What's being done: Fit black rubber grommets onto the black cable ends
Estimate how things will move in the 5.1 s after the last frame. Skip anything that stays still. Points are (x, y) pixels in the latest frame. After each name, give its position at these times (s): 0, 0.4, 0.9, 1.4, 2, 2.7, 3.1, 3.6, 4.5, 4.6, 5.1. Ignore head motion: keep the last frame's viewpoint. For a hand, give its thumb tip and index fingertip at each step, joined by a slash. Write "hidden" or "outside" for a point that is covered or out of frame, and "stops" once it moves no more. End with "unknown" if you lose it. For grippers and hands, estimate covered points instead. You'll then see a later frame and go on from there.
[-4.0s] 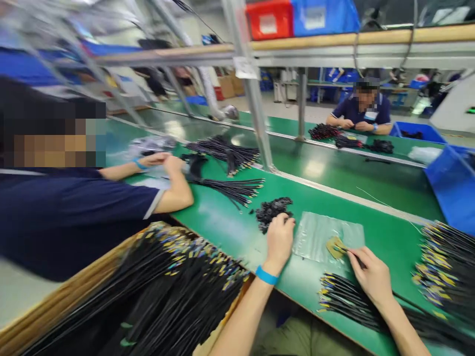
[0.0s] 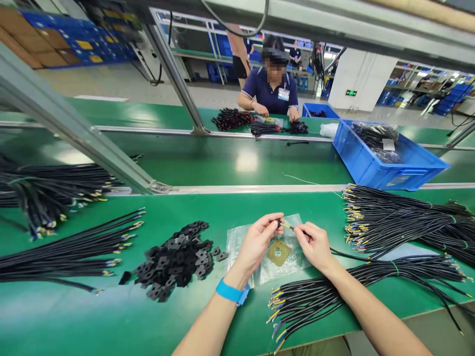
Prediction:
black cable with colored wire tips: (349, 256) (349, 259) (353, 257) (354, 262) (360, 261) (358, 258) (354, 250) stops
black rubber grommet: (280, 222) (279, 225) (288, 231) (290, 232) (293, 241) (311, 201) stops
black rubber grommet: hidden hidden hidden hidden hidden hidden hidden (228, 248) (270, 231) (273, 230) (278, 237)
left hand: (279, 223)/(282, 215) (279, 225)/(283, 218) (288, 234)/(287, 218) (289, 235)/(291, 215) (290, 242)/(297, 221) (230, 256)/(232, 250) (224, 258)/(231, 246) (227, 254)/(231, 242) (271, 236)/(272, 225) (273, 234)/(275, 223) (279, 239)/(282, 230)
right hand: (296, 230)/(292, 234) (296, 230)/(292, 235) (296, 233)/(293, 238) (294, 231)/(291, 242) (294, 239)/(295, 250) (306, 229)/(307, 221) (292, 287)/(299, 288) (296, 257)/(295, 260) (298, 242)/(295, 241) (300, 239)/(295, 236) (299, 244)/(294, 240)

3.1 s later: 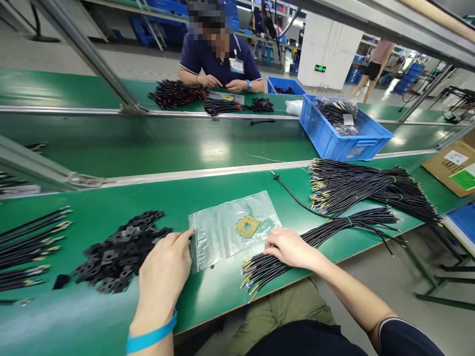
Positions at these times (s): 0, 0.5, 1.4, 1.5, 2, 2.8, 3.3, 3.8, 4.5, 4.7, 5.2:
black cable with colored wire tips: hidden (314, 231) (316, 224) (314, 223) (312, 223) (313, 224) (312, 225) (313, 226) (317, 228) (316, 225) (318, 219)
black rubber grommet: hidden (188, 232) (233, 209) (237, 208) (243, 213) (243, 215) (243, 214) (251, 220) (258, 223) (259, 226) (273, 179)
left hand: (185, 242)/(193, 231) (189, 238)/(192, 227) (234, 213)/(236, 204) (236, 211)/(239, 202) (243, 215)/(247, 207) (243, 215)/(247, 209) (242, 215)/(246, 207) (253, 224)/(254, 218) (260, 227)/(259, 223) (261, 230)/(262, 227) (227, 217)/(225, 205)
right hand: (262, 254)/(269, 254) (264, 228)/(263, 232) (264, 215)/(262, 215) (265, 212)/(261, 211) (264, 216)/(260, 214) (265, 217)/(260, 214) (263, 221)/(257, 220) (263, 221)/(259, 223) (264, 224)/(261, 228) (264, 224)/(263, 233) (270, 198)/(269, 199)

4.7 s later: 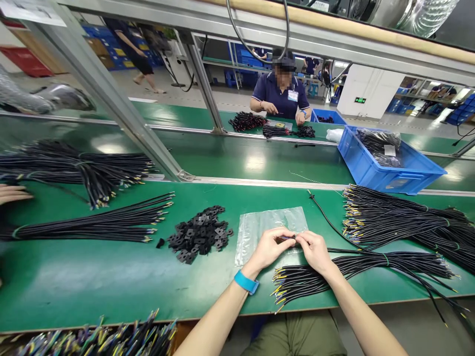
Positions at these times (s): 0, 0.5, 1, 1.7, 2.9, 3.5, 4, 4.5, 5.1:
black rubber grommet: (293, 238) (311, 197) hidden hidden hidden hidden hidden hidden hidden
black rubber grommet: hidden hidden hidden hidden (233, 225) (285, 223) (285, 224) (284, 226) (288, 232)
left hand: (295, 242)/(296, 240) (270, 223)/(270, 212) (235, 231)/(232, 237) (288, 241)/(289, 244) (238, 224)/(237, 228) (285, 225)/(286, 219) (285, 228)/(285, 224) (284, 229)/(285, 225) (288, 238)/(288, 230)
right hand: (297, 237)/(294, 246) (306, 214)/(304, 215) (293, 267)/(295, 273) (298, 246)/(293, 247) (298, 238)/(294, 239) (301, 236)/(295, 234) (301, 237)/(296, 234) (301, 237)/(296, 234) (299, 240)/(294, 237)

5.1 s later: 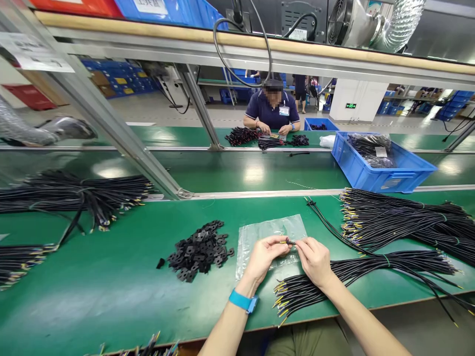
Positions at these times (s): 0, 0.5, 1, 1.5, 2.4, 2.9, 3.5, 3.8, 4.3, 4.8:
black cable with colored wire tips: (347, 260) (348, 261) (350, 260) (349, 258) (351, 262) (357, 250) hidden hidden hidden hidden
black rubber grommet: (287, 240) (292, 252) (294, 248) (292, 244) (295, 253) (313, 205) hidden hidden hidden hidden
left hand: (288, 246)/(287, 238) (291, 254)/(293, 250) (295, 251)/(298, 247) (293, 247)/(294, 241) (292, 250)/(294, 257) (236, 252)/(235, 255) (238, 251)/(237, 245) (235, 251)/(237, 244) (233, 249)/(235, 239) (235, 248)/(228, 239)
right hand: (298, 248)/(294, 245) (297, 249)/(293, 255) (297, 246)/(295, 256) (297, 247)/(293, 247) (297, 253)/(298, 265) (309, 227)/(314, 226) (302, 272)/(304, 279) (306, 268)/(306, 275) (294, 242)/(292, 243) (296, 251)/(297, 256)

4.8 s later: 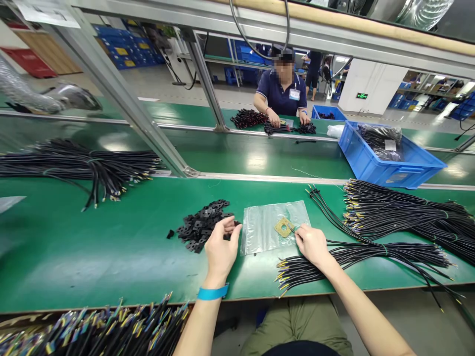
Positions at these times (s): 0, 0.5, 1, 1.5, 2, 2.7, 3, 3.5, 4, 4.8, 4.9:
black cable with colored wire tips: (346, 244) (348, 244) (347, 244) (346, 243) (346, 243) (351, 246) (355, 235) hidden hidden hidden hidden
black rubber grommet: (237, 223) (281, 221) (282, 221) (288, 227) (294, 232) (295, 230) (314, 193) hidden hidden hidden hidden
black cable with colored wire tips: hidden hidden hidden hidden hidden hidden hidden hidden (352, 254) (347, 246) (348, 244)
black rubber grommet: hidden hidden hidden hidden hidden hidden hidden hidden hidden (246, 210) (264, 211)
left hand: (239, 226)/(233, 217) (282, 222)/(282, 216) (282, 224)/(283, 217) (287, 230)/(291, 226) (291, 232)/(294, 221) (293, 231)/(294, 211) (235, 213)/(237, 211) (237, 214)/(238, 210) (237, 214)/(238, 209) (248, 212)/(250, 208) (264, 213)/(266, 210)
right hand: (297, 234)/(298, 239) (304, 226)/(299, 226) (300, 230)/(295, 231) (297, 231)/(293, 232) (299, 230)/(295, 239) (299, 227)/(298, 236) (314, 196)/(317, 194) (299, 257)/(302, 260) (300, 243)/(298, 245) (299, 224)/(297, 228) (301, 222)/(297, 224)

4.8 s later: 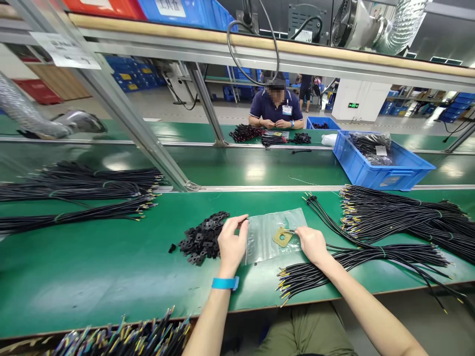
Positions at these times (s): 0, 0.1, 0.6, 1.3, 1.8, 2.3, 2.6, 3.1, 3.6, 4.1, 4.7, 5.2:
black cable with colored wire tips: (346, 250) (347, 248) (347, 248) (345, 248) (346, 248) (346, 247) (346, 248) (348, 249) (348, 250) (353, 242) hidden hidden
black rubber grommet: (246, 220) (263, 220) (283, 228) (284, 227) (290, 232) (291, 235) (296, 241) (294, 237) (295, 237) (315, 204) hidden hidden
black cable with colored wire tips: hidden hidden hidden hidden hidden hidden hidden hidden hidden hidden (353, 255) (346, 245)
left hand: (248, 221)/(250, 218) (264, 222)/(265, 218) (283, 225)/(285, 221) (285, 229)/(287, 222) (290, 234)/(288, 225) (289, 238)/(290, 234) (294, 242)/(298, 242) (293, 238)/(295, 237) (294, 241)/(296, 234) (233, 237)/(229, 235) (233, 240)/(234, 240) (233, 240)/(232, 234)
right hand: (298, 231)/(296, 235) (300, 229)/(296, 231) (299, 233)/(294, 233) (299, 233)/(295, 237) (299, 235)/(295, 235) (299, 237)/(296, 242) (298, 238)/(297, 249) (299, 237)/(296, 240) (299, 237)/(296, 244) (307, 220)/(312, 219) (301, 247)/(298, 249) (297, 234)/(294, 235)

